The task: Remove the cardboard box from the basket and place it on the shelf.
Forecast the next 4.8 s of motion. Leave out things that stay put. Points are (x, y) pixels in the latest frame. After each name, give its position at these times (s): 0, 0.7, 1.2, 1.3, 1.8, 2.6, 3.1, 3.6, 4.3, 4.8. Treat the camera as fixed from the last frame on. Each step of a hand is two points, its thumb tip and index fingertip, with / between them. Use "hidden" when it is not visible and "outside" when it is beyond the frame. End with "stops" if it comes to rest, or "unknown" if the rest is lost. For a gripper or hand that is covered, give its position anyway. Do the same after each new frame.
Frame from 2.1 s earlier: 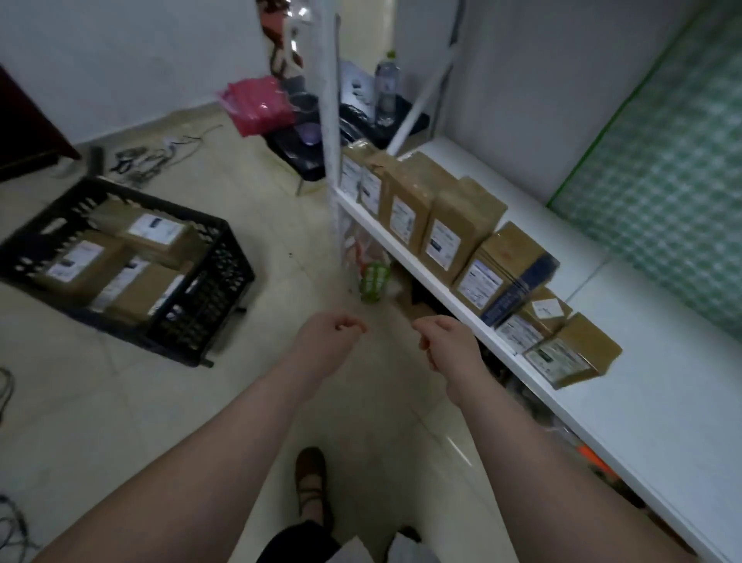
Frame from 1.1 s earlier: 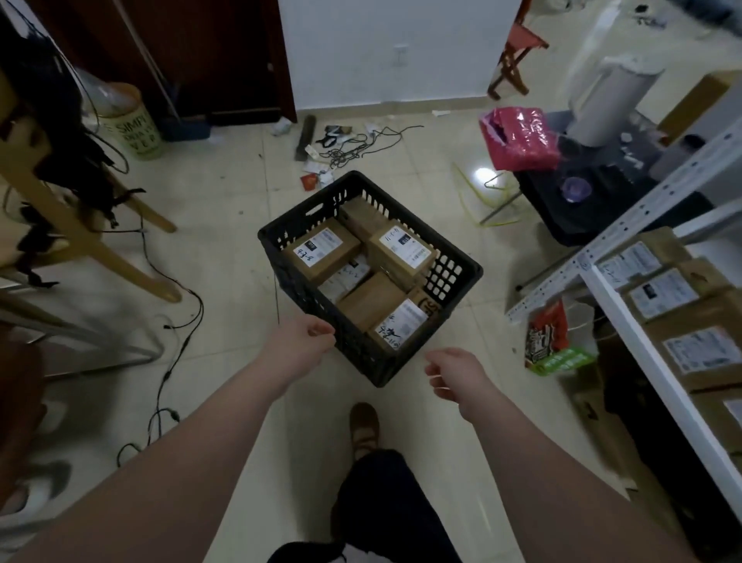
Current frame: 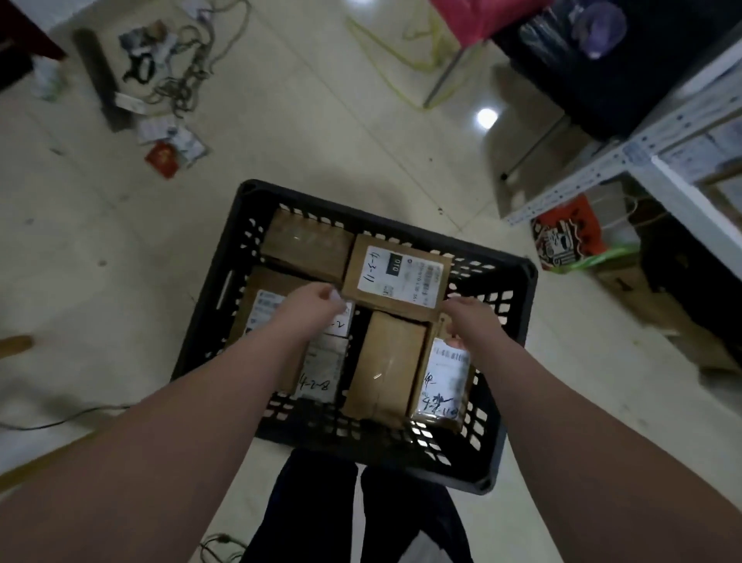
cardboard box marked 4-3-11: (398, 279) (406, 284) (417, 278) (418, 282) (476, 253) outside outside hidden hidden hidden
left hand: (347, 296)/(333, 281) (375, 272)/(362, 282) (331, 250)/(346, 267) (327, 232)/(332, 244) (294, 154)/(347, 201) unknown
right hand: (438, 305)/(439, 304) (454, 279)/(438, 288) (509, 281)/(462, 281) (523, 279)/(473, 274) outside/(548, 178) unknown

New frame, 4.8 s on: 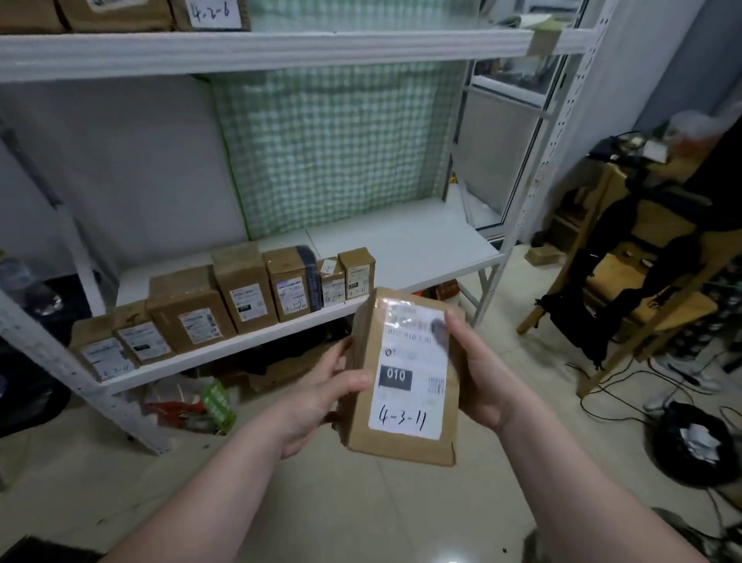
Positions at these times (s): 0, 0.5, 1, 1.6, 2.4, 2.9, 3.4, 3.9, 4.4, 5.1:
cardboard box marked 4-3-11: (405, 376) (428, 288) (439, 246) (406, 244) (392, 258) (384, 254) (384, 253) (383, 254) (383, 254) hidden
left hand: (378, 383)/(362, 332) (426, 320)/(402, 246) (438, 275)/(420, 242) (399, 288)/(395, 280) (400, 303)/(404, 289) (395, 298)/(398, 284) (396, 296)/(397, 281) (395, 294)/(394, 292) (365, 311)/(358, 309) outside
right hand: (432, 311)/(409, 324) (431, 248)/(440, 248) (437, 235)/(443, 229) (400, 243)/(417, 232) (406, 241)/(398, 257) (397, 239)/(390, 250) (399, 239)/(393, 252) (407, 259)/(404, 264) (378, 284)/(379, 284) (157, 495)/(163, 502)

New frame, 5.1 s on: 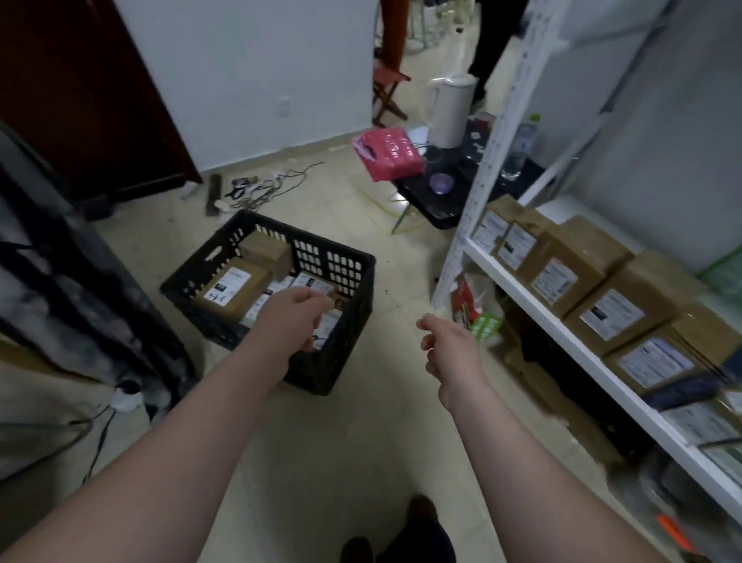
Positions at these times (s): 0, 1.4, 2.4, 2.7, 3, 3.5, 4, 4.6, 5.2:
cardboard box marked 4-3-8: (232, 289) (232, 289) (252, 296) (252, 290) (255, 278) (294, 230) (324, 203) (326, 238) (543, 507)
left hand: (331, 303)/(332, 309) (216, 253)/(216, 252) (235, 288)/(233, 295) (236, 287)/(235, 291) (234, 272)/(241, 279) (262, 231)/(275, 232) (279, 203)/(306, 211) (303, 211)/(357, 204) (550, 444)/(634, 388)
right hand: (421, 322)/(418, 329) (274, 278)/(272, 281) (254, 302)/(267, 323) (259, 292)/(264, 310) (267, 283)/(268, 296) (305, 248)/(299, 251) (337, 225)/(337, 228) (340, 252)/(379, 267) outside

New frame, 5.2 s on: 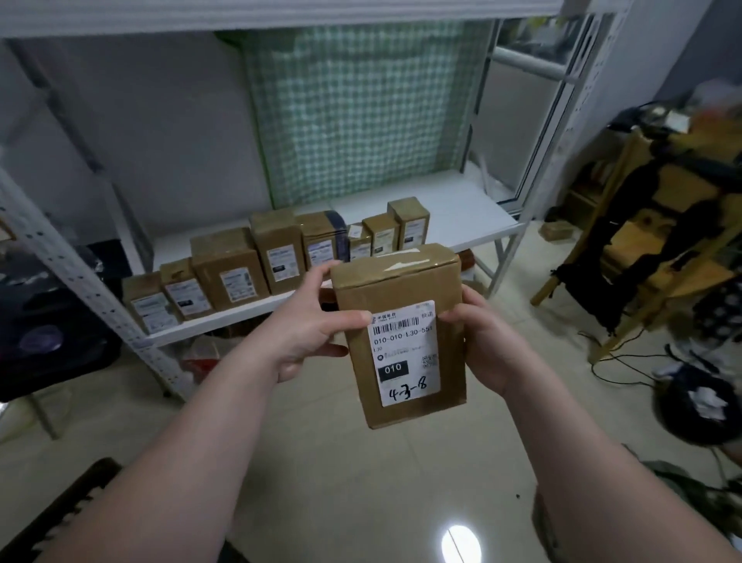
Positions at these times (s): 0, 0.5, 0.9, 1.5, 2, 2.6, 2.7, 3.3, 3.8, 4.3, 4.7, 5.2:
cardboard box marked 4-3-8: (402, 334) (449, 275) (464, 226) (466, 183) (453, 198) (445, 210) stops
left hand: (372, 315)/(350, 263) (432, 258)/(414, 231) (453, 211)/(441, 185) (460, 187)/(451, 168) (449, 201)/(443, 185) (441, 212)/(432, 192) (440, 212)/(431, 193) (436, 210)/(429, 190) (440, 208)/(429, 187) (436, 207)/(430, 191) (436, 204)/(426, 189) (413, 224)/(407, 222)
right hand: (439, 320)/(427, 287) (483, 271)/(473, 259) (497, 219)/(490, 219) (499, 209)/(494, 213) (471, 227)/(470, 226) (449, 245)/(442, 244) (447, 246)/(438, 242) (438, 246)/(428, 240) (446, 243)/(437, 237) (457, 232)/(449, 229) (457, 235)/(450, 230) (436, 247)/(430, 250)

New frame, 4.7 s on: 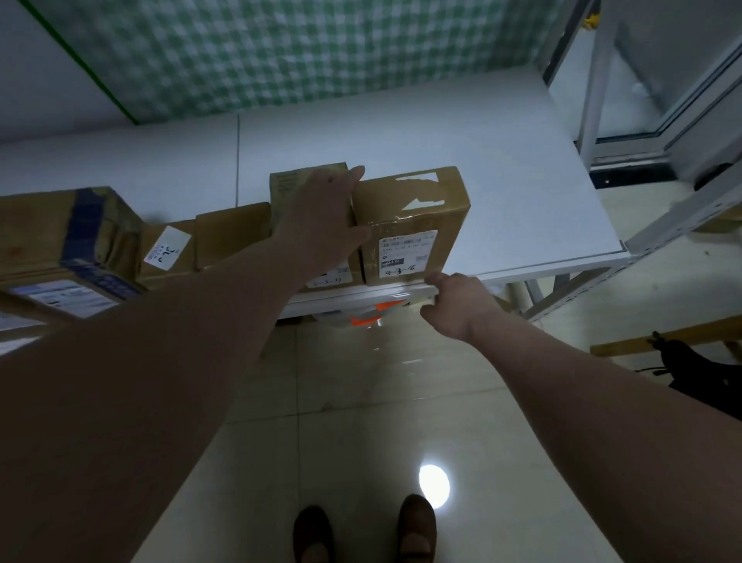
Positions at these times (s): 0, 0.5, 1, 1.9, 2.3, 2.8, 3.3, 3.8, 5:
left hand: (369, 225)/(359, 166) (176, 357)/(181, 330) outside outside outside outside outside outside unknown
right hand: (427, 302)/(423, 273) (302, 383)/(305, 367) outside outside outside outside outside outside unknown

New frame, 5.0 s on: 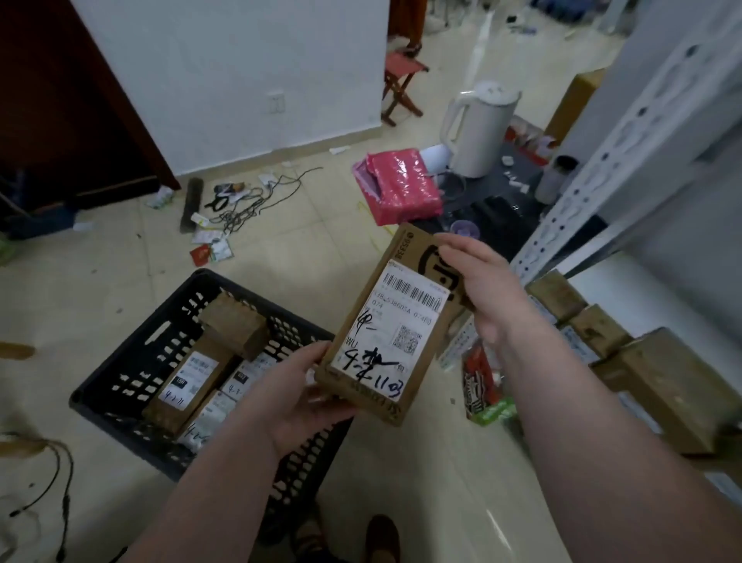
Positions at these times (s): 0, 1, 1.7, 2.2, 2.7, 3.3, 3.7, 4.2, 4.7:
SF Express cardboard box: (394, 325) outside hidden hidden hidden hidden hidden hidden hidden
left hand: (337, 350)/(355, 354) outside/(702, 303) unknown
right hand: (439, 251)/(429, 241) outside unknown

